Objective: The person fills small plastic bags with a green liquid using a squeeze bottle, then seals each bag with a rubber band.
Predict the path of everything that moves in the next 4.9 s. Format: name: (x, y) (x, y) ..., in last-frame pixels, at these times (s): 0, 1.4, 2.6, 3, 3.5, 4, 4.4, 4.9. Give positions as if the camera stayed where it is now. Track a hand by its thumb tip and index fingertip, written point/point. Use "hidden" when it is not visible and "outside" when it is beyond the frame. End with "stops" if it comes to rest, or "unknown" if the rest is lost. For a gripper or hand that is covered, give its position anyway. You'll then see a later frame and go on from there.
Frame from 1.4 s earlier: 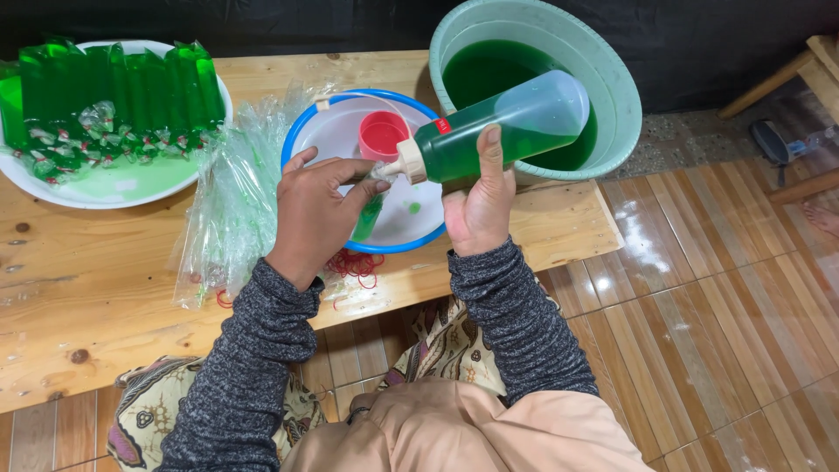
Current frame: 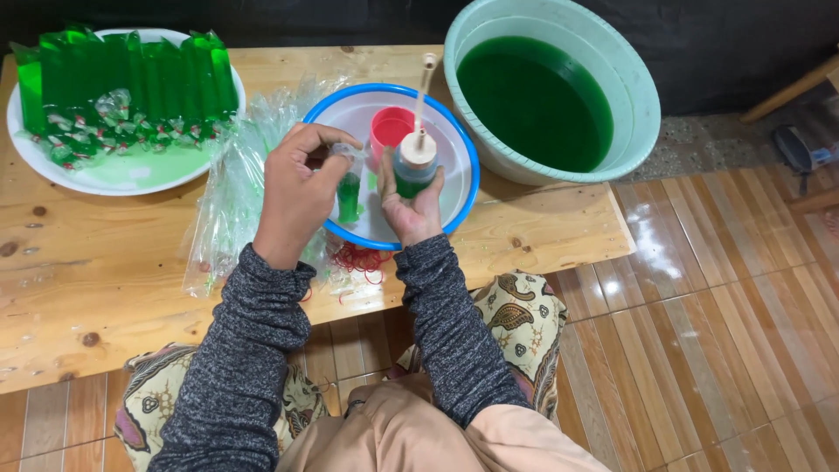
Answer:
translucent squeeze bottle: (414, 167) (424, 193) stops
small clear plastic bag: (347, 191) (340, 201) (382, 222) (354, 205) (337, 202) (336, 207) (360, 227) (365, 230)
red rubber band: hidden hidden hidden hidden hidden hidden (390, 174) (387, 192)
left hand: (345, 157)/(355, 143) (343, 161)/(342, 130) (388, 183)/(393, 184) (360, 166)/(365, 174) (343, 155)/(353, 164) (343, 162)/(353, 174) (380, 185)/(388, 197) (381, 197)/(379, 207)
right hand: (441, 162)/(396, 163) (346, 155)/(345, 121) (385, 145)/(381, 151) (390, 196)/(399, 193) (359, 274)/(357, 276) (360, 267)/(366, 279) (392, 172)/(396, 172) (404, 162)/(402, 160)

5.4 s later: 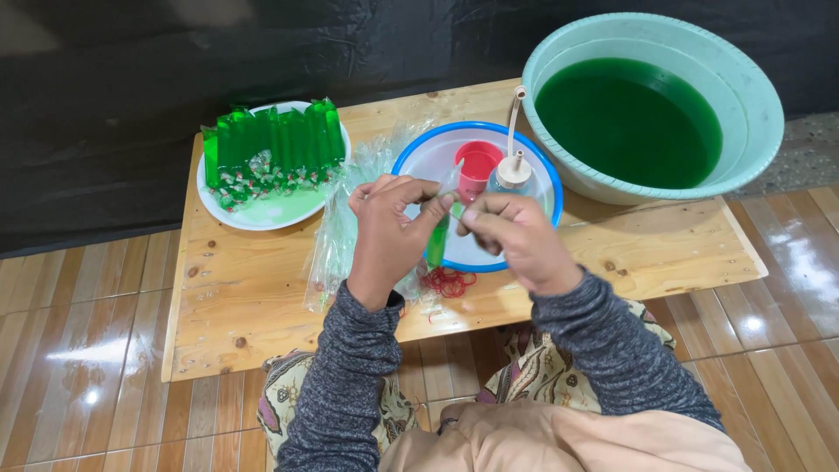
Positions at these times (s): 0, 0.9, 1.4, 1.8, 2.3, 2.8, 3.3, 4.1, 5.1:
small clear plastic bag: (438, 236) (416, 277) (473, 271) (452, 300) (454, 217) (471, 233) (448, 202) (481, 243) (453, 234)
red rubber band: (459, 208) (444, 253) (443, 257) (443, 259) (430, 201) (425, 212) (427, 186) (468, 204) (444, 202)
left hand: (453, 196)/(447, 200) (444, 238)/(436, 252) (467, 247)/(456, 273) (449, 251)/(448, 264) (432, 188)/(436, 195) (416, 209)/(429, 221) (430, 187)/(429, 204) (466, 230)/(473, 231) (447, 189)/(408, 149)
right hand: (467, 218)/(460, 230) (452, 246)/(446, 261) (446, 253)/(436, 249) (462, 218)/(445, 234) (429, 267)/(407, 278) (447, 183)/(425, 194) (464, 194)/(481, 161) (470, 176)/(582, 108) (445, 207)/(469, 157)

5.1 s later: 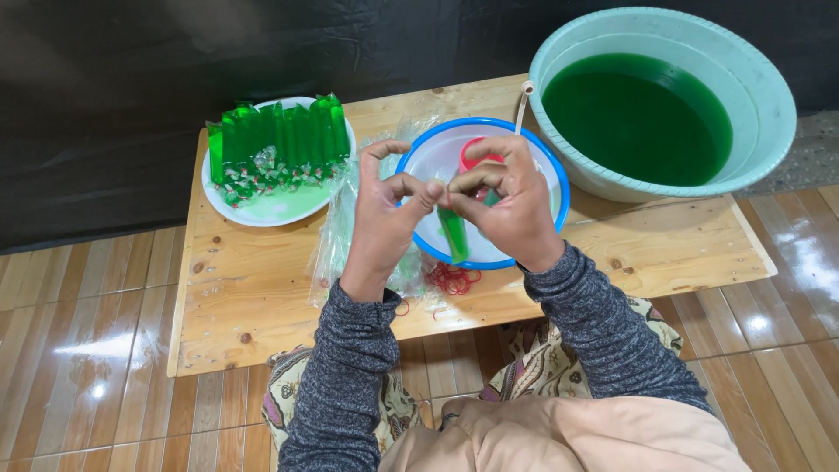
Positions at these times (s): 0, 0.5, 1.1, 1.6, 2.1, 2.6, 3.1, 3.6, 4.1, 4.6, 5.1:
small clear plastic bag: (452, 229) (440, 217) (450, 234) (485, 203) (453, 205) (407, 216) (292, 193) (310, 128) (304, 130) hidden hidden
small clear plastic bag: hidden hidden hidden hidden hidden hidden hidden hidden hidden (388, 150) (422, 144)
left hand: (445, 183)/(406, 144) (435, 189)/(326, 136) (448, 198)/(366, 166) (438, 177)/(374, 154) (435, 173)/(409, 125) (401, 206)/(392, 190) (290, 186)/(285, 178) (320, 157)/(293, 119) (315, 170)/(317, 120) (386, 149)/(378, 153) (400, 113)/(386, 118)
right hand: (444, 202)/(467, 151) (455, 195)/(448, 191) (459, 190)/(481, 174) (450, 213)/(456, 149) (438, 217)/(437, 201) (440, 233)/(401, 218) (448, 225)/(421, 197) (513, 208)/(498, 176) (535, 217)/(534, 181) (530, 226)/(533, 190) (432, 214)/(447, 160)

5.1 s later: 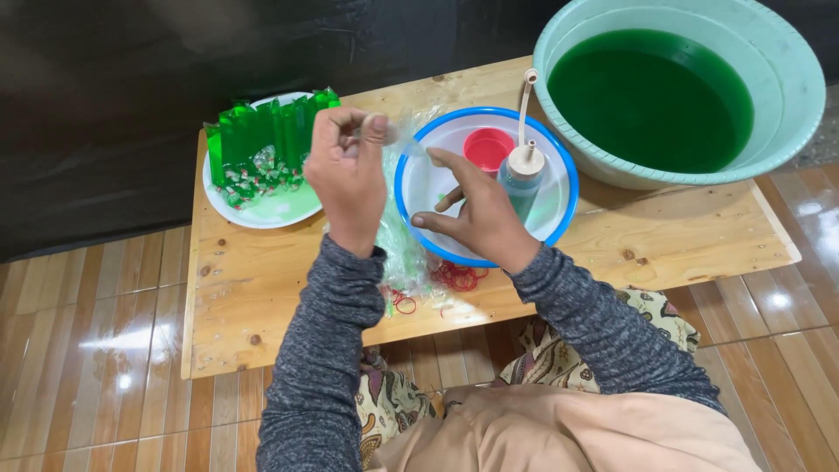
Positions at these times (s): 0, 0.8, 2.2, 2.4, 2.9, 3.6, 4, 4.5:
translucent squeeze bottle: (518, 186) (518, 186) (518, 186) (478, 184) (452, 162) (486, 137) (472, 79) (465, 93)
small clear plastic bag: (404, 143) (452, 185) (442, 204) (442, 202) (446, 180) (445, 181) (448, 189) (446, 199)
left hand: (378, 113)/(367, 119) (466, 192)/(455, 149) (447, 179)/(435, 179) (453, 179)/(436, 178) (456, 180)/(441, 175) (455, 171)/(439, 169) (445, 186)/(451, 180) (439, 176)/(442, 181)
right hand: (421, 212)/(434, 157) (468, 180)/(455, 151) (506, 209)/(524, 161) (488, 203)/(513, 159) (473, 184)/(490, 142) (503, 136)/(500, 120) (459, 123)/(451, 128) (501, 146)/(570, 110)

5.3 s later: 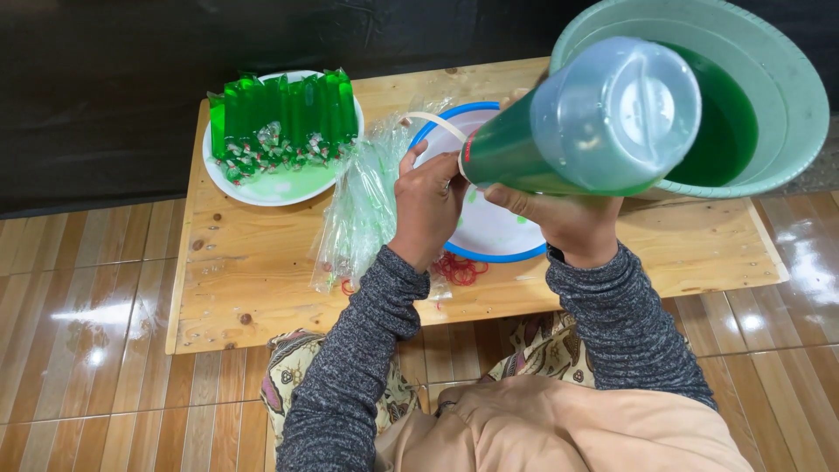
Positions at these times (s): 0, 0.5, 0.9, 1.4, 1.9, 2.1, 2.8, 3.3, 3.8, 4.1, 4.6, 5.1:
translucent squeeze bottle: (577, 128) (585, 136) (593, 132) (590, 137) (585, 143) (585, 143) (585, 145) (584, 147) (591, 143) (589, 147) (591, 148) (597, 137)
small clear plastic bag: (469, 197) (466, 209) (468, 210) (468, 212) (466, 214) stops
right hand: (497, 193)/(553, 125) (498, 206)/(567, 125) (506, 200)/(562, 128) (504, 209)/(571, 133) (502, 210)/(564, 142) (500, 209)/(567, 141) (499, 211)/(573, 144) (499, 212)/(558, 151) (503, 210)/(566, 143) (499, 212)/(555, 147) (502, 212)/(569, 143) (505, 204)/(575, 137)

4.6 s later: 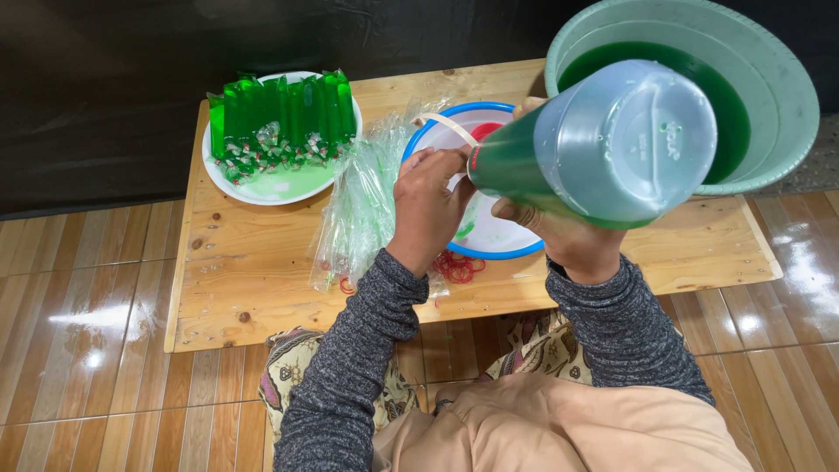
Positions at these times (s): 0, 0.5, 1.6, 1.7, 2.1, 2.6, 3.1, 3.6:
right hand: (502, 210)/(569, 141) (505, 203)/(575, 135) (506, 204)/(610, 133) (504, 205)/(610, 139) (503, 200)/(595, 137) (507, 204)/(594, 135) (507, 207)/(592, 136) (505, 207)/(599, 131)

